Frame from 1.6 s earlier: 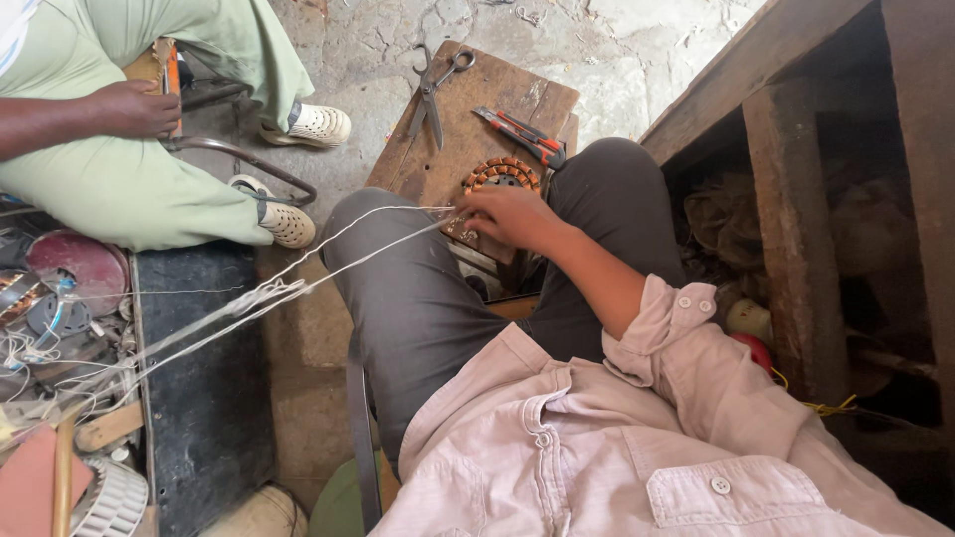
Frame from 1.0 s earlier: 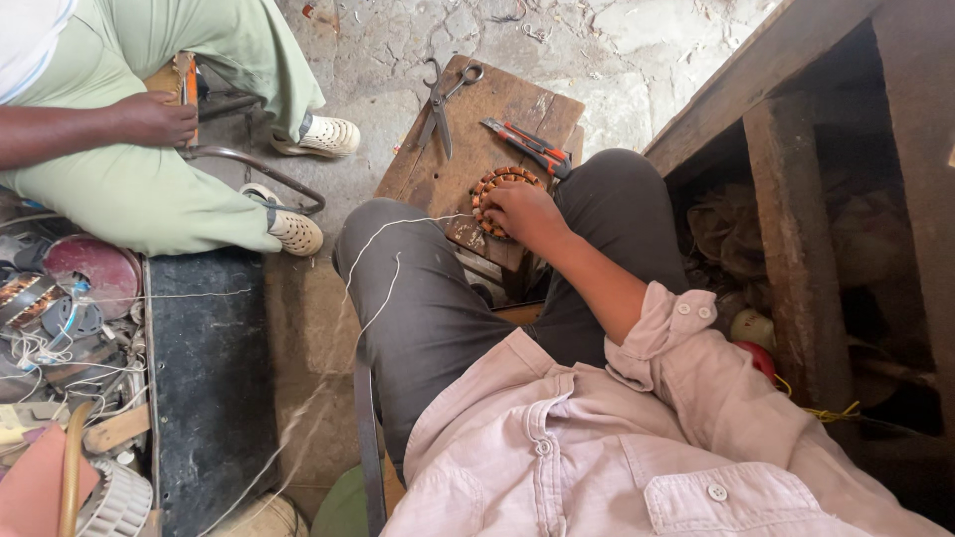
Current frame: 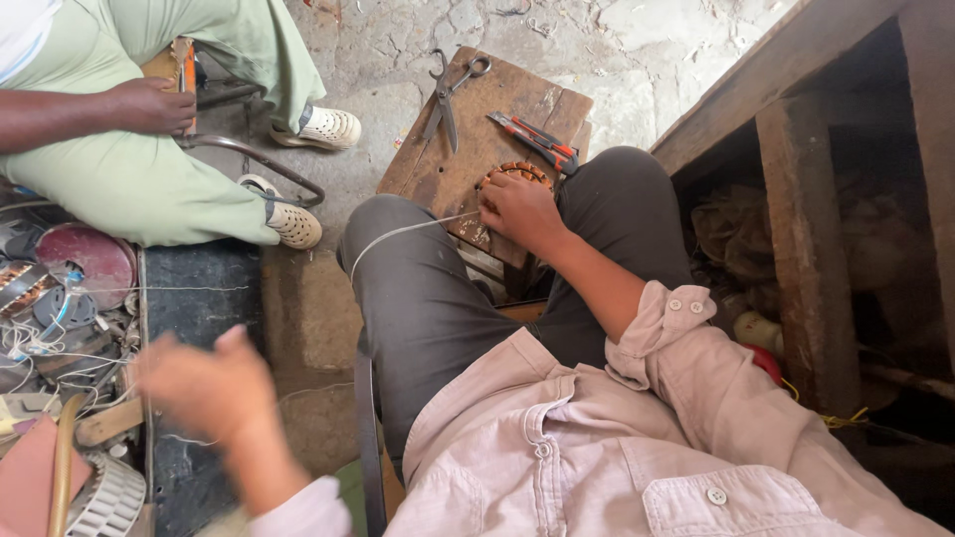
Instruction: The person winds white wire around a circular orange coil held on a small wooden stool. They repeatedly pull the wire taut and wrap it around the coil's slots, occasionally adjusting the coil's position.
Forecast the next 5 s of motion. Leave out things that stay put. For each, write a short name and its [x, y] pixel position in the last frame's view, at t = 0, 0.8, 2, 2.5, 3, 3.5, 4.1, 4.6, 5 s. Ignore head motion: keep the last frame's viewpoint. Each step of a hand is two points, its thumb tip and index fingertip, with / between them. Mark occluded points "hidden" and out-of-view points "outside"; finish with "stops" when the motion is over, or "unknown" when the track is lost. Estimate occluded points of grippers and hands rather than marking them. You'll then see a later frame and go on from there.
white wire: [366, 251] [361, 249] [375, 250] [375, 251] [352, 251] [469, 192] [412, 213] [412, 195] [428, 185]
circular orange coil: [515, 194] [497, 193] [500, 201] [504, 201] [495, 193] [528, 192] [462, 212] [486, 202] [477, 207]
left hand: [238, 340]/[172, 353] [456, 204]/[451, 200] [467, 208]/[462, 192] [463, 206]/[458, 207] [432, 188]/[432, 180] [461, 173]/[462, 181] [425, 207]/[418, 191] [400, 180]/[401, 169] [416, 184]/[422, 179]
right hand: [480, 208]/[484, 203] [473, 218]/[474, 207] [476, 220]/[476, 205] [468, 202]/[469, 192] [452, 202]/[443, 189] [481, 172]/[474, 158] [436, 205]/[428, 200] [451, 205]/[450, 200] [457, 186]/[453, 178]

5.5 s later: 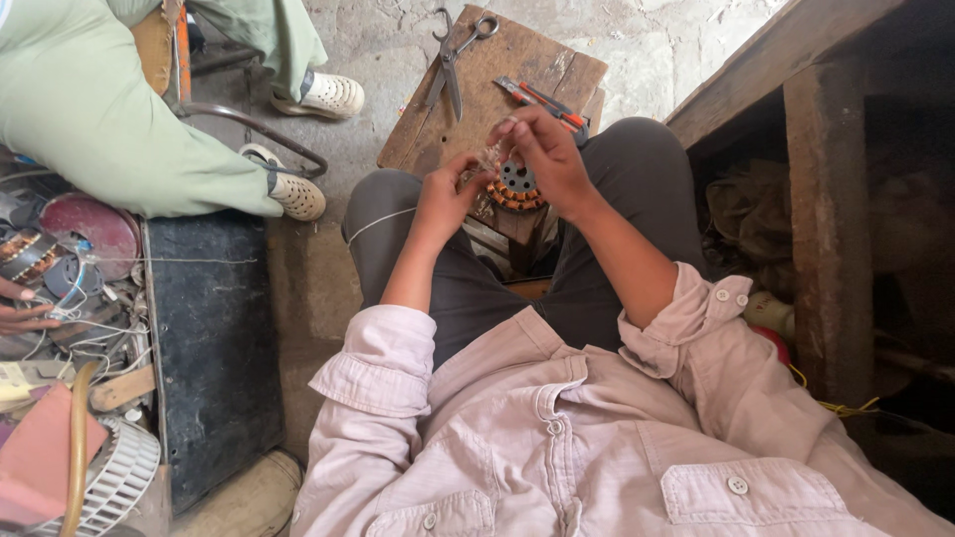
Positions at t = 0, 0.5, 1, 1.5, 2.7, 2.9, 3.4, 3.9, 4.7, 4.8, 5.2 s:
white wire: [489, 158] [442, 150] [442, 149] [488, 169] [480, 162] [479, 155] [479, 157] [420, 138] [420, 141] [425, 142] [196, 240]
left hand: [480, 171]/[480, 154] [436, 141]/[441, 140] [436, 142]/[438, 137] [475, 174]/[479, 148] [472, 169]/[474, 155] [472, 176]/[475, 151] [480, 172]/[475, 162] [426, 142]/[432, 135] [428, 143]/[440, 143] [429, 144]/[440, 142] [198, 230]/[194, 226]
right hand: [515, 132]/[502, 139] [489, 178]/[489, 174] [496, 165]/[494, 149] [498, 152]/[492, 147] [506, 145]/[499, 140] [498, 158]/[490, 155] [507, 143]/[494, 155] [485, 179]/[487, 181] [484, 177]/[484, 181] [491, 156]/[486, 165] [516, 140]/[499, 110]

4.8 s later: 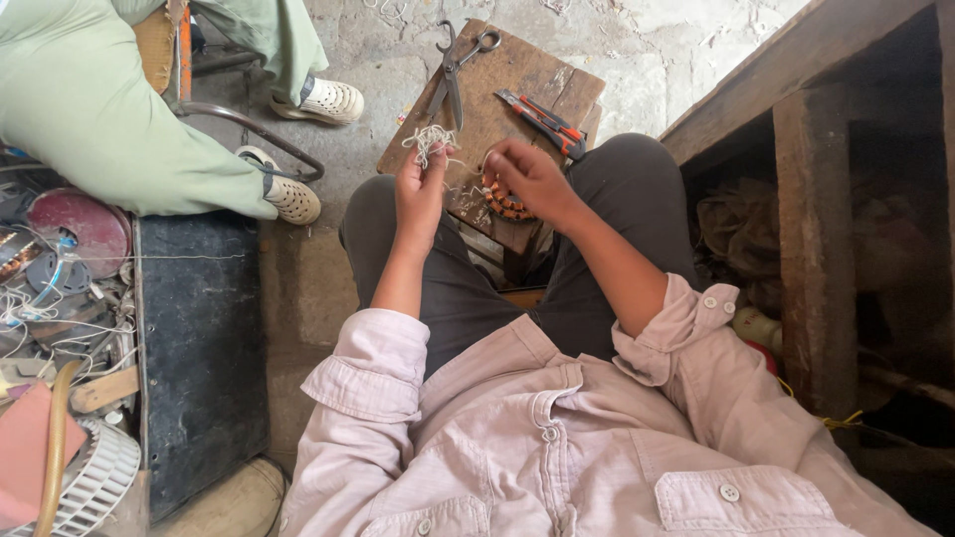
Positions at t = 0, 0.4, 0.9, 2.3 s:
white wire: [431, 145] [200, 235] [393, 202] [387, 207]
left hand: [435, 147]/[446, 145] [202, 225]/[198, 222] [382, 428]/[399, 435] [482, 182]/[482, 178]
right hand: [496, 160]/[490, 169] [521, 145]/[505, 115] [502, 188]/[506, 182] [501, 189]/[504, 182]

